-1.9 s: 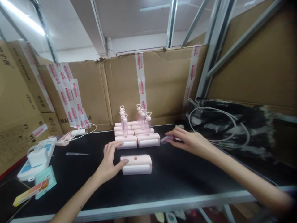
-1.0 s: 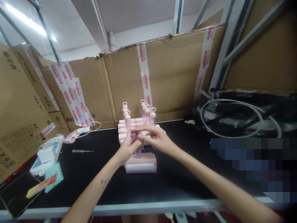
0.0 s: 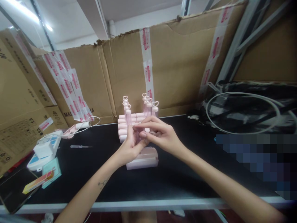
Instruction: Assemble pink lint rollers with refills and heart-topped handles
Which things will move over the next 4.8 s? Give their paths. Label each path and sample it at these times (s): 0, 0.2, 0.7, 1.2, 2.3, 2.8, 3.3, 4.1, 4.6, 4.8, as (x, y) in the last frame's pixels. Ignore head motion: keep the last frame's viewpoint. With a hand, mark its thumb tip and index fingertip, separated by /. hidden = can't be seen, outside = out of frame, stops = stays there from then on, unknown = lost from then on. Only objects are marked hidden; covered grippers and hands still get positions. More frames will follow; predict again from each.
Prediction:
left hand: (149, 138)/(142, 130) (148, 136)/(141, 129) (149, 137)/(138, 129) (151, 144)/(150, 136) (150, 147)/(145, 142) (146, 140)/(143, 137) (150, 143)/(145, 142) (124, 123)/(145, 143) (125, 121)/(152, 128) (129, 120)/(150, 126)
right hand: (141, 133)/(135, 126) (140, 132)/(134, 126) (140, 130)/(131, 126) (139, 139)/(132, 135) (138, 128)/(145, 132) (133, 124)/(136, 125) (131, 133)/(135, 131) (133, 125)/(130, 118) (135, 128)/(142, 128) (135, 129)/(143, 128)

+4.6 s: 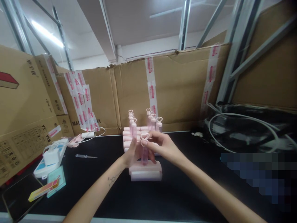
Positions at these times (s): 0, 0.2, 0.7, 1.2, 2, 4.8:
pink lint roller head with clear cover: (146, 172) (146, 171) (148, 175) (148, 174) (148, 177) (125, 131)
pink heart-topped handle: (145, 151) (145, 150) (146, 150) (146, 150) (146, 153) (125, 120)
left hand: (133, 134)/(157, 143) (137, 133)/(155, 141) (147, 137)/(148, 153) (144, 137)/(145, 152) (143, 137)/(147, 154) unknown
right hand: (143, 142)/(148, 142) (142, 142)/(149, 142) (143, 143)/(147, 145) (141, 143)/(144, 143) (144, 143)/(136, 144) (181, 129)/(175, 128)

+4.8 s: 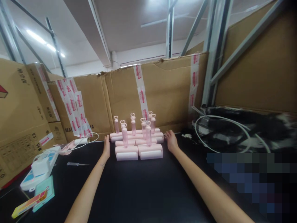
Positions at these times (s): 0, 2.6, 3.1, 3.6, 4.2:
pink lint roller frame: (127, 149) (126, 159) (126, 159) (122, 157) (117, 155)
white lint refill roll: (127, 155) (125, 166) (126, 165) (121, 162) (110, 152)
clear purple roller cover: (127, 158) (129, 174) (129, 172) (127, 169) (108, 159)
translucent pink handle tube: (125, 139) (124, 147) (123, 148) (123, 147) (127, 154)
pink heart-shaped handle cap: (124, 127) (122, 135) (122, 136) (123, 138) (139, 153)
small clear-handled screwdriver: (77, 164) (77, 164) (77, 162) (128, 146) (150, 145)
right hand: (171, 131)/(166, 130) (142, 139)/(138, 132) (74, 167)/(74, 166) (122, 144)/(121, 142) (144, 142)/(147, 146)

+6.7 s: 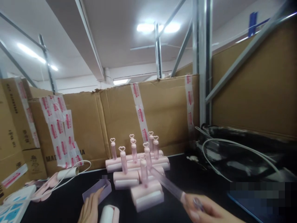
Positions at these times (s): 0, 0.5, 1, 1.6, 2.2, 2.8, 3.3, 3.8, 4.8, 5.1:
pink lint roller frame: (116, 216) (116, 216) outside outside outside outside outside outside outside outside
white lint refill roll: (107, 215) (107, 215) outside outside outside outside outside outside outside outside
translucent pink handle tube: (167, 183) hidden hidden (189, 200) (172, 192) stops
pink heart-shaped handle cap: (185, 198) hidden hidden hidden hidden outside (178, 162) stops
small clear-handled screwdriver: (198, 204) hidden hidden (180, 166) (190, 152) outside (181, 202) outside outside outside

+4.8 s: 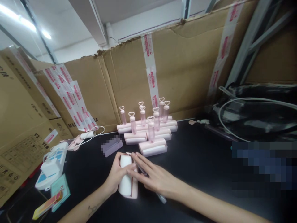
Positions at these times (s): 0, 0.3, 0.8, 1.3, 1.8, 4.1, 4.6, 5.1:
pink lint roller frame: (135, 180) (134, 180) (131, 174) (137, 184) stops
white lint refill roll: (126, 176) (126, 175) (116, 163) (117, 161) (103, 138) (99, 139) (87, 134) (86, 136)
small clear-handled screwdriver: (149, 181) (147, 183) (158, 174) (155, 183) (112, 122) hidden hidden hidden
left hand: (135, 163)/(128, 158) (132, 161)/(126, 157) (125, 158)/(118, 149) (127, 161)/(120, 150) (110, 132)/(100, 127) (105, 132)/(96, 128) (87, 126)/(88, 125) (85, 126)/(87, 126)
right hand: (146, 176)/(128, 169) (145, 180)/(128, 168) (146, 169)/(138, 166) (143, 179)/(133, 178) (106, 120)/(104, 125) unknown

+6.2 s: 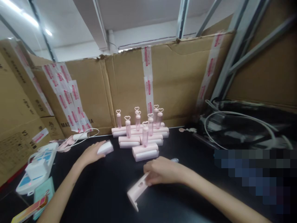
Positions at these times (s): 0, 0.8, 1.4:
pink lint roller frame: (139, 188) (181, 139) (181, 139)
small clear-handled screwdriver: (172, 161) (190, 134) hidden
pink lint roller with heart handle: (145, 151) (150, 151) (142, 161)
left hand: (103, 154)/(105, 142) (154, 144)/(147, 131) (149, 157)/(149, 158)
right hand: (153, 183)/(150, 178) (188, 120)/(180, 119) (161, 160)/(148, 144)

